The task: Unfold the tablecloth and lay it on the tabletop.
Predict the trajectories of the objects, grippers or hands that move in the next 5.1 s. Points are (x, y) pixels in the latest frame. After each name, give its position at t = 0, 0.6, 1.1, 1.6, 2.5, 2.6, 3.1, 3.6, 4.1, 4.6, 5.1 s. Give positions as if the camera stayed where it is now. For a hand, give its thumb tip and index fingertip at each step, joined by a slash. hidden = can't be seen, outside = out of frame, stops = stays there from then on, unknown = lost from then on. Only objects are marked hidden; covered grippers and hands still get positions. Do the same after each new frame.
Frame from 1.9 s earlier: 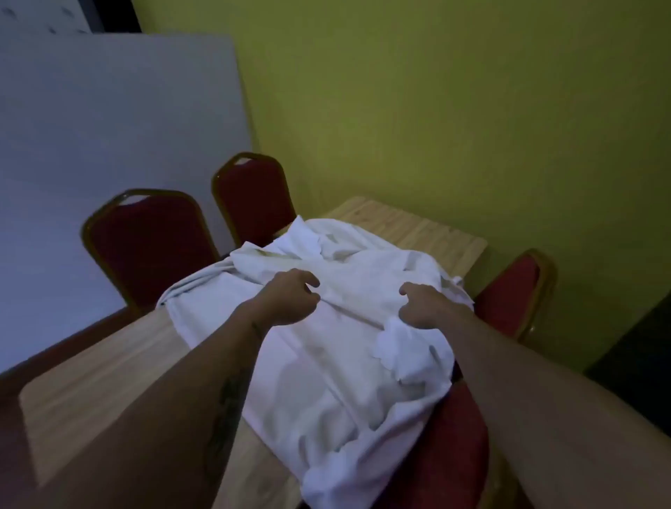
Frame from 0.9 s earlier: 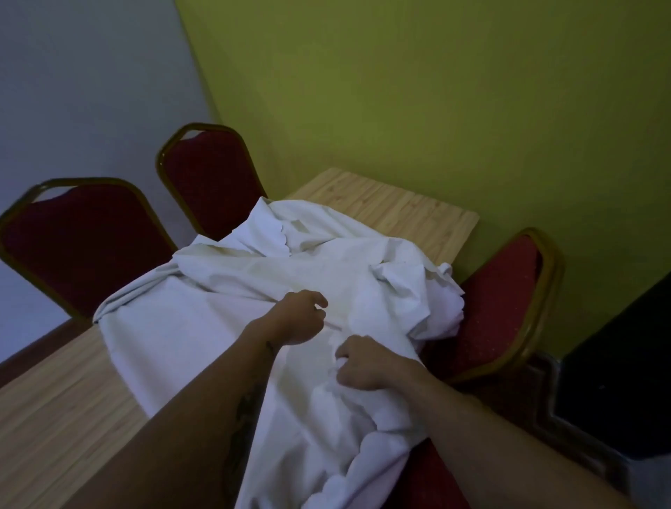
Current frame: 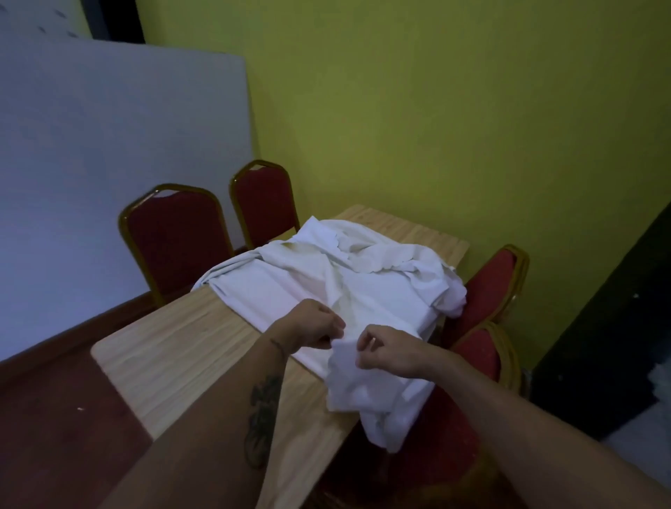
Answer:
white scalloped tablecloth: (341, 291) (351, 300) (322, 309) (288, 307) (268, 318) (279, 311) (302, 310) (283, 289) (291, 291) (289, 287) (287, 307)
left hand: (337, 332)/(342, 329) (318, 362)/(329, 346) (265, 362)/(293, 339) (190, 376)/(179, 379) (127, 439)/(120, 433) (152, 421)/(153, 417) (210, 381)/(196, 385) (192, 329)/(198, 330) (191, 309)/(197, 308) (80, 305)/(81, 306) (61, 405)/(80, 388)
right hand: (355, 364)/(360, 353) (355, 380)/(344, 376) (293, 410)/(292, 410) (263, 398)/(254, 388) (202, 428)/(210, 429) (261, 408)/(260, 407) (242, 384)/(240, 379) (231, 315)/(217, 317) (270, 341)/(268, 344) (233, 302)/(247, 295) (213, 307)/(219, 309)

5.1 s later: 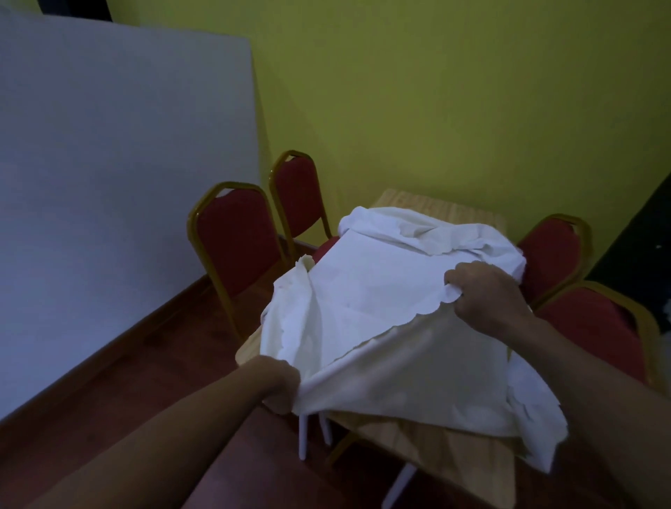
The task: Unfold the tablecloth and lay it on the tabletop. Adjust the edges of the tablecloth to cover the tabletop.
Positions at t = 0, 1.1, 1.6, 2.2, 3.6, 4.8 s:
white scalloped tablecloth: (398, 294) (390, 309) (393, 329) (403, 297) stops
left hand: (284, 410)/(279, 393) outside/(200, 479) outside outside/(341, 502) (640, 263)/(635, 262) (487, 248)/(481, 255)
right hand: (460, 294)/(458, 296) (498, 425)/(522, 433) outside outside outside (547, 228)/(526, 222)

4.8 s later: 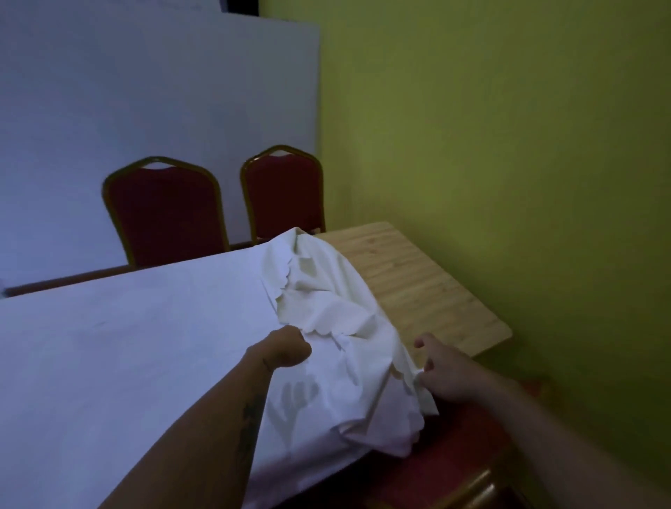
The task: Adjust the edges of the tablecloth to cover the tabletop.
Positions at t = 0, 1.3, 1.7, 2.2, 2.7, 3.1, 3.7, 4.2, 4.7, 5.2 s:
white scalloped tablecloth: (178, 357) (193, 357) (203, 336) (239, 314) (303, 281) (318, 281) (312, 285) (282, 297) (289, 304) (283, 310)
left hand: (304, 350)/(298, 355) (333, 287)/(332, 281) (360, 243)/(357, 241) (345, 242)/(345, 242) (403, 209)/(403, 204) (437, 236)/(444, 233) (402, 265)/(400, 261) (372, 258)/(354, 244) (368, 254)/(350, 238) (366, 254)/(346, 238)
right hand: (411, 378)/(412, 345) (404, 304)/(393, 296) (371, 310)/(382, 283) (414, 230)/(414, 236) (476, 250)/(479, 261) (505, 295)/(508, 300) (493, 299)/(495, 287) (407, 222)/(406, 220) (385, 219)/(383, 216) (388, 218)/(394, 208)

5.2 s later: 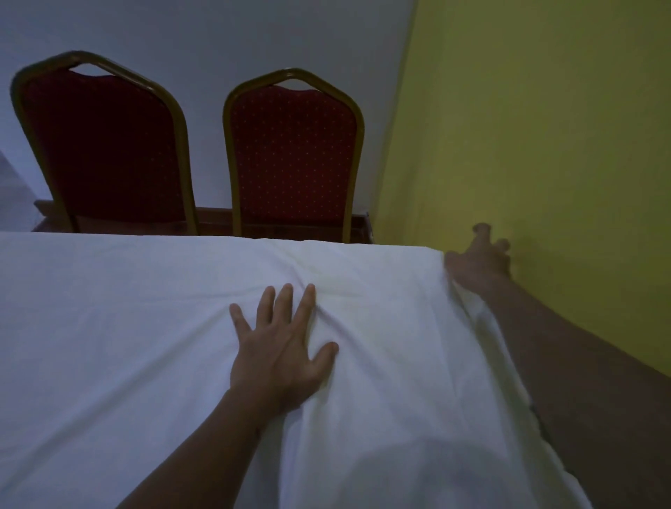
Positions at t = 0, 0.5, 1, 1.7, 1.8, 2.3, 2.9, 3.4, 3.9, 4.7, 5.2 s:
white scalloped tablecloth: (178, 367) (161, 363) (164, 385) (171, 396) (175, 391) (163, 388) (161, 377) (152, 390) (155, 397) (147, 395) (133, 410)
left hand: (337, 339)/(312, 280) (329, 331)/(301, 285) outside/(338, 431) outside outside outside outside outside outside outside outside
right hand: (450, 253)/(474, 233) (464, 340)/(462, 346) outside unknown

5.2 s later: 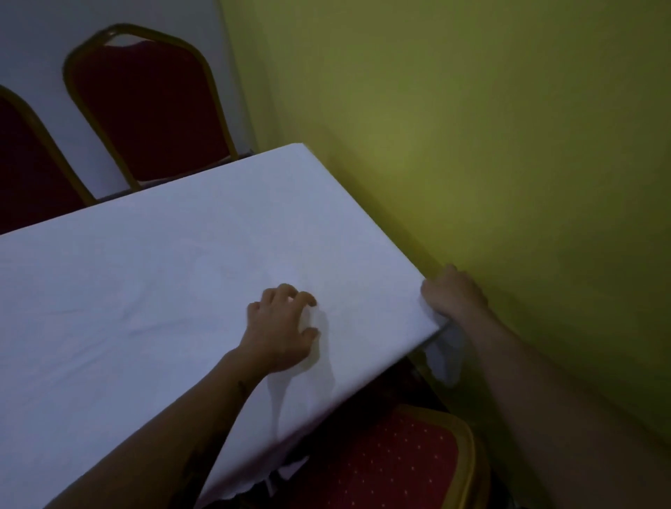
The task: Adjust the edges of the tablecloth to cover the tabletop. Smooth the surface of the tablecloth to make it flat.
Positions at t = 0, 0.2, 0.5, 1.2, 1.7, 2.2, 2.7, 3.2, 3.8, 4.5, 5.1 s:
white scalloped tablecloth: (147, 320) (140, 327) (123, 343) (68, 350) (68, 350) (68, 350) (68, 350) (64, 353) (83, 347) (69, 355) (94, 363)
left hand: (318, 327)/(314, 301) (295, 362)/(269, 302) (300, 371)/(276, 309) (136, 398)/(151, 375) outside unknown
right hand: (432, 287)/(444, 283) (428, 299)/(441, 308) (443, 327)/(451, 321) (341, 369)/(331, 336) outside outside unknown

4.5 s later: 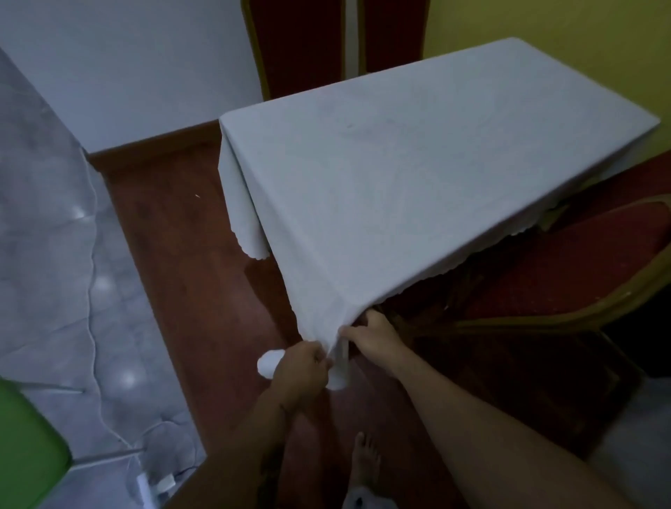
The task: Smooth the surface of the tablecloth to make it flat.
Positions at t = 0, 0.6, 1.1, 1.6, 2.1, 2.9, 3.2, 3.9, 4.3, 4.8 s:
white scalloped tablecloth: (409, 157) (423, 164) (435, 168) (435, 168) (424, 160) (401, 130) (402, 129) (363, 107) (355, 95) (360, 98)
left hand: (328, 360)/(322, 370) (281, 341)/(293, 335) (263, 224)/(273, 223) (206, 150)/(214, 149) (237, 152)/(234, 142) (205, 157)/(209, 158) (239, 166)/(238, 172) (194, 103)/(201, 99) (196, 118)/(205, 119) (210, 118)/(209, 118)
right hand: (340, 333)/(345, 320) (341, 346)/(348, 339) (336, 237)/(328, 233) (259, 139)/(257, 134) (224, 131)/(245, 106) (214, 121)/(232, 125) (210, 117)/(228, 123) (221, 115)/(226, 114) (220, 112)/(220, 105) (231, 114)/(240, 105)

